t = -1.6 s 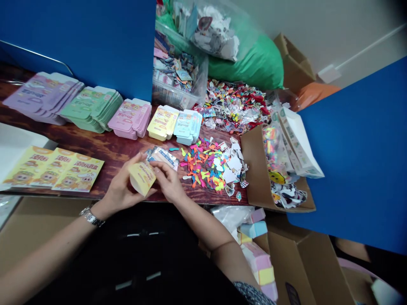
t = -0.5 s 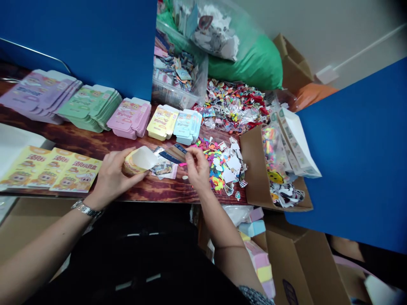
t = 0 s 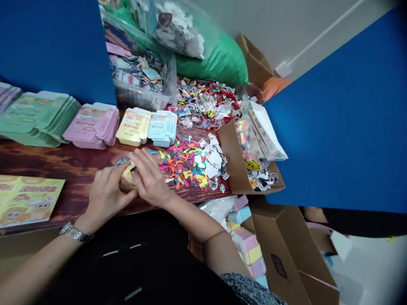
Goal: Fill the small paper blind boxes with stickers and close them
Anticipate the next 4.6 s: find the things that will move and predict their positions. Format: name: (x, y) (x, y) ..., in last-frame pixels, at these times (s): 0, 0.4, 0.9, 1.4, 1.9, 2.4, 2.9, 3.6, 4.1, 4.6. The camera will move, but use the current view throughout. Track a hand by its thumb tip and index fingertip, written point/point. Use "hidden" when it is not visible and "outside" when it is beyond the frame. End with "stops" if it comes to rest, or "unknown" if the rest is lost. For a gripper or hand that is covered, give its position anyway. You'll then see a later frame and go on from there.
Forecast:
yellow paper blind box: (128, 177) (136, 174) (138, 172) (138, 174) (138, 175) (139, 175) (137, 177) (142, 172) stops
dark printed card packet: (143, 166) (140, 172) (143, 173) (142, 177) (141, 176) hidden hidden hidden hidden hidden
small balloons and sticker bunch: hidden hidden hidden (195, 146) (190, 143) (146, 164) (145, 171) hidden hidden hidden
left hand: (133, 183)/(130, 163) (142, 181)/(136, 158) (145, 180)/(138, 157) (143, 182)/(137, 158) (145, 182)/(139, 159) (146, 182)/(140, 160) (147, 184)/(143, 163) (147, 179)/(143, 158) (151, 179)/(147, 159) (151, 179)/(145, 159)
right hand: (131, 173)/(124, 158) (140, 180)/(137, 166) (146, 179)/(143, 168) (193, 149)/(193, 140) (188, 145)/(186, 146) (151, 173)/(145, 174) (157, 177)/(145, 175) (201, 126)/(196, 121) (198, 120)/(197, 117) (201, 116)/(201, 116)

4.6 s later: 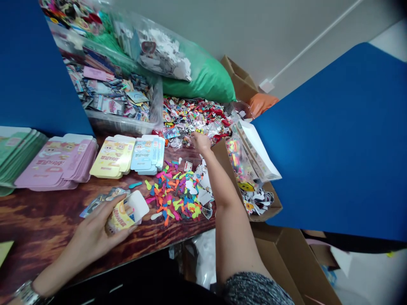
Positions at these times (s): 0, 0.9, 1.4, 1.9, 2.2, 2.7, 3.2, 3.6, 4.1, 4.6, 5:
yellow paper blind box: (125, 213) (127, 231) (117, 216) (105, 226) (94, 233) (96, 242) (100, 236) (99, 235) (95, 236) (76, 240) outside
small wrapped trinket: hidden (195, 144) (167, 161) (108, 222) (102, 222) hidden hidden hidden hidden hidden hidden
left hand: (132, 222)/(125, 196) (132, 239)/(126, 209) (127, 226)/(116, 200) (121, 232)/(107, 203) (115, 233)/(84, 205) (115, 238)/(90, 220) (117, 235)/(84, 210) (113, 238)/(84, 208) (113, 238)/(78, 216) (94, 242)/(55, 213) (22, 263)/outside
right hand: (191, 137)/(191, 137) (196, 150)/(195, 146) (169, 161)/(166, 158) (109, 223)/(103, 218) (120, 229)/(111, 228) (116, 234)/(102, 228) (114, 238)/(99, 231) (109, 243)/(100, 219) (103, 239)/(90, 216) (95, 230)/(81, 211) (114, 166)/(114, 135)

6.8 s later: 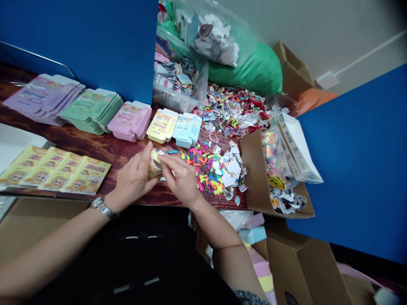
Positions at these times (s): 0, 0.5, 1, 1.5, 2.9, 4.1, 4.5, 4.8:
yellow paper blind box: (155, 164) (154, 163) (129, 159) (142, 162) (158, 168) (164, 171) (166, 171) (167, 169)
dark printed card packet: hidden hidden (160, 159) (161, 158) (159, 165) (166, 169) (167, 169) (169, 167)
small white sticker: hidden hidden hidden hidden hidden (217, 150) (206, 143) (202, 145)
left hand: (159, 170)/(151, 142) (158, 176)/(148, 145) (148, 171)/(132, 141) (152, 173)/(141, 151) (162, 177)/(152, 158) (168, 180)/(160, 161) (172, 182)/(162, 161) (172, 180)/(163, 160)
right hand: (163, 164)/(154, 158) (163, 163)/(161, 151) (160, 167)/(163, 150) (161, 169)/(162, 148) (216, 145)/(216, 142) (217, 150)/(219, 149) (205, 144)/(208, 143) (201, 144)/(203, 144)

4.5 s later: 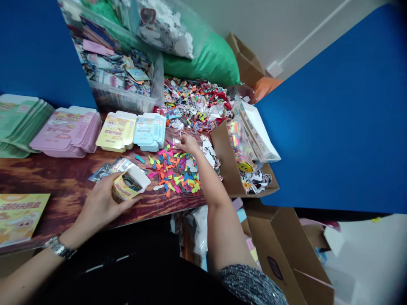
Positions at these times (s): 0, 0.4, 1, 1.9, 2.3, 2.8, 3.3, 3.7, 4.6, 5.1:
yellow paper blind box: (128, 185) (130, 183) (126, 182) (123, 180) (124, 178) (127, 177) (130, 181) (125, 179) (119, 182) (119, 181)
small white sticker: (176, 142) (171, 146) (131, 169) hidden hidden hidden hidden hidden hidden hidden
small colorful balloons: hidden hidden hidden (144, 157) (135, 177) hidden hidden hidden hidden hidden
pink bead bracelet: (184, 133) (184, 133) (184, 133) (184, 133) (184, 133) (184, 133) (183, 134) (175, 139) hidden hidden
left hand: (138, 195)/(124, 173) (139, 193)/(125, 172) (132, 189)/(121, 169) (129, 189)/(116, 168) (132, 186)/(120, 166) (134, 185)/(123, 163) (139, 188)/(127, 167) (135, 186)/(122, 166) (129, 189)/(116, 165) (130, 192)/(109, 162)
right hand: (175, 144)/(178, 142) (170, 145)/(173, 144) (133, 179)/(130, 176) (141, 157)/(138, 156) (134, 178)/(132, 169) (147, 166)/(143, 162) (183, 132)/(185, 133) (177, 135)/(178, 133) (124, 185)/(124, 178) (131, 183)/(126, 169)

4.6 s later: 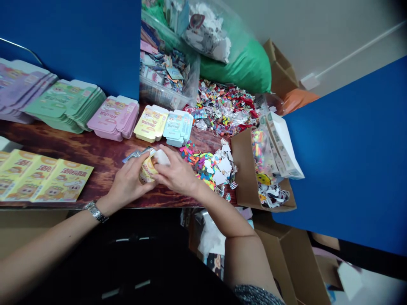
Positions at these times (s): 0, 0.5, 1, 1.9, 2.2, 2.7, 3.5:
yellow paper blind box: (149, 169) (150, 168) (150, 169) (149, 169) (149, 170) (150, 170) (124, 179)
left hand: (156, 177)/(149, 153) (157, 179)/(146, 149) (155, 179)/(145, 149) (156, 179)/(149, 155) (156, 179)/(147, 155) (155, 179)/(144, 149) (127, 187)/(116, 156)
right hand: (154, 172)/(154, 165) (162, 172)/(160, 158) (170, 165)/(164, 163) (163, 170)/(156, 166) (161, 168)/(155, 161) (159, 167)/(153, 163) (141, 180)/(134, 165)

